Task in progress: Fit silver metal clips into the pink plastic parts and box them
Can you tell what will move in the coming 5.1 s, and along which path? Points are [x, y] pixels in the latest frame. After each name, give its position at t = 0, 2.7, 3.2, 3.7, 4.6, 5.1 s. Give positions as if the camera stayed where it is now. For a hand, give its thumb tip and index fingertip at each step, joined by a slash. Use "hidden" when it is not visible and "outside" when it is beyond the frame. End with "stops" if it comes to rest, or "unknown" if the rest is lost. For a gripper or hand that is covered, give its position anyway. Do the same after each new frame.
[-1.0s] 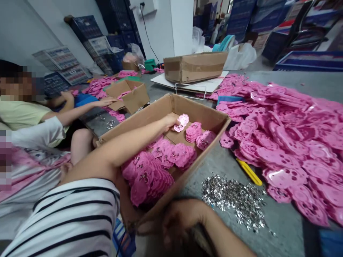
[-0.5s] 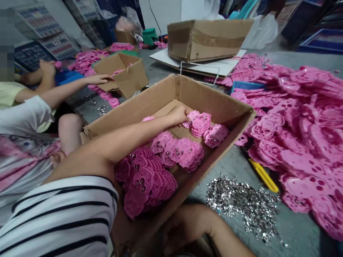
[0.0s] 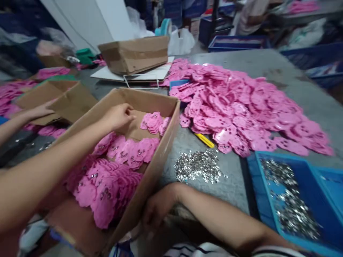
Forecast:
silver metal clip: hidden hidden hidden hidden [230, 233] [235, 244]
right hand: [154, 253]/[155, 238] [257, 200]/[233, 182] [249, 223]/[241, 225] [247, 221]/[239, 218] [234, 231]/[229, 233] [237, 238]/[231, 242]

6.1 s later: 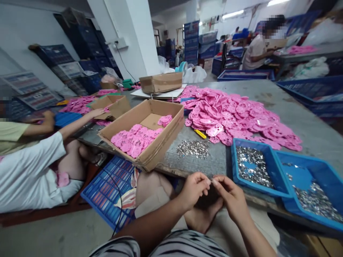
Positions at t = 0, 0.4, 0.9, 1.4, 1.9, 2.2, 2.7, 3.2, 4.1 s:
pink plastic part: hidden hidden hidden hidden hidden hidden [190, 140] [197, 176] [196, 171]
silver metal clip: [211, 181] [208, 186] hidden hidden hidden hidden hidden hidden [202, 174]
left hand: [213, 180]/[208, 184] [209, 187]/[205, 189] [195, 127]/[194, 122] [196, 126]/[192, 122] [195, 128]/[192, 124] [193, 128]/[189, 124] [183, 141]/[185, 138] [198, 175]/[202, 168] [188, 163]/[201, 160]
right hand: [213, 180]/[212, 183] [209, 185]/[210, 190] [206, 160]/[207, 165] [205, 162]/[204, 166] [206, 162]/[206, 166] [205, 161]/[206, 166] [210, 157]/[211, 162] [198, 163]/[201, 168] [203, 172]/[203, 177]

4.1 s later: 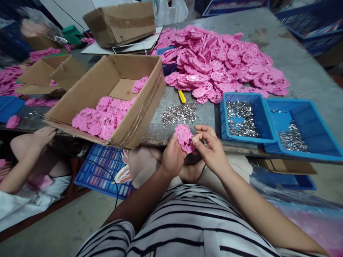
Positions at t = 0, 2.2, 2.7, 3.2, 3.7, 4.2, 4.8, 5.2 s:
pink plastic part: [185, 138] [188, 147] [187, 148] [189, 149] [187, 144] [209, 174] [207, 171] [201, 160]
silver metal clip: [192, 140] [193, 147] [193, 148] hidden hidden hidden hidden hidden
left hand: [175, 132]/[189, 126] [188, 158]/[189, 139] [188, 157]/[192, 136] [193, 161]/[189, 135] [186, 144]/[185, 131] [214, 178]/[211, 162] [212, 177]/[210, 162] [206, 163]/[205, 152]
right hand: [193, 138]/[194, 143] [194, 146]/[192, 154] [193, 145]/[191, 155] unknown

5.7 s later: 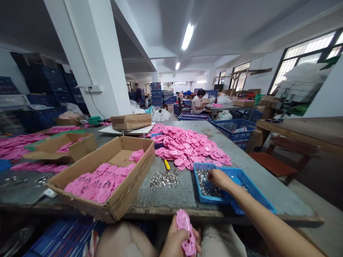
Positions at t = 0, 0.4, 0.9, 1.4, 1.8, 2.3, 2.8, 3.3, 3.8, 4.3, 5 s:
pink plastic part: [186, 232] [182, 224] [178, 215] [175, 212] [173, 207] [174, 212] [166, 216] [165, 214] [166, 211] [168, 214] [170, 218]
silver metal clip: hidden hidden [182, 211] [181, 207] [181, 202] hidden hidden hidden [177, 208] [177, 215] [174, 222]
right hand: [213, 180]/[208, 182] [215, 180]/[210, 180] [192, 219]/[182, 218] [180, 208]/[184, 207] [180, 198]/[179, 204] [187, 218]/[184, 211] [177, 216]/[175, 213] [169, 212]/[175, 215] [176, 207]/[179, 214] [179, 212]/[180, 221] [175, 220]/[177, 226]

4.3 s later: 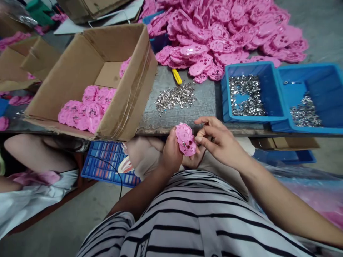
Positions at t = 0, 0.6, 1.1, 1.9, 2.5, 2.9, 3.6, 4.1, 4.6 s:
pink plastic part: [183, 137] [186, 141] [188, 143] [200, 155] [184, 132] [184, 132] [178, 131] [181, 135] [181, 131]
silver metal clip: [195, 138] [190, 144] [192, 145] hidden hidden hidden hidden hidden hidden
silver metal clip: hidden hidden hidden hidden [198, 127] [194, 125] [198, 125] [199, 132] [190, 136]
right hand: [197, 137]/[199, 145] [191, 143]/[194, 147] [207, 126]/[209, 129] [243, 90]/[243, 91] [204, 130]/[198, 126] [203, 133]/[192, 127] [197, 129]/[199, 128] [197, 132]/[201, 137] [191, 136]/[195, 141]

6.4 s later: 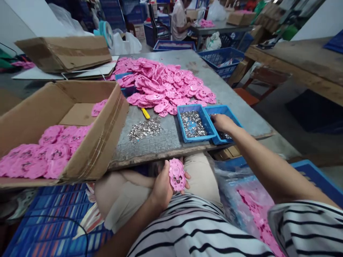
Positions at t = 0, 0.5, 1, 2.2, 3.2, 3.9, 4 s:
pink plastic part: [177, 175] [178, 173] [173, 167] [144, 160] [145, 154] [142, 144] [143, 142]
silver metal clip: hidden hidden hidden [154, 160] [150, 138] [147, 142] [147, 141]
left hand: [171, 158]/[184, 165] [169, 157]/[185, 167] [163, 152]/[180, 162] [158, 160]/[148, 155] [142, 150]/[146, 142] [138, 132]/[148, 131] [137, 130]/[149, 131]
right hand: [213, 124]/[209, 124] [215, 120]/[215, 121] [222, 105]/[225, 110] [154, 162]/[157, 162] [150, 146]/[159, 149] [144, 141]/[156, 144] [142, 145]/[156, 147]

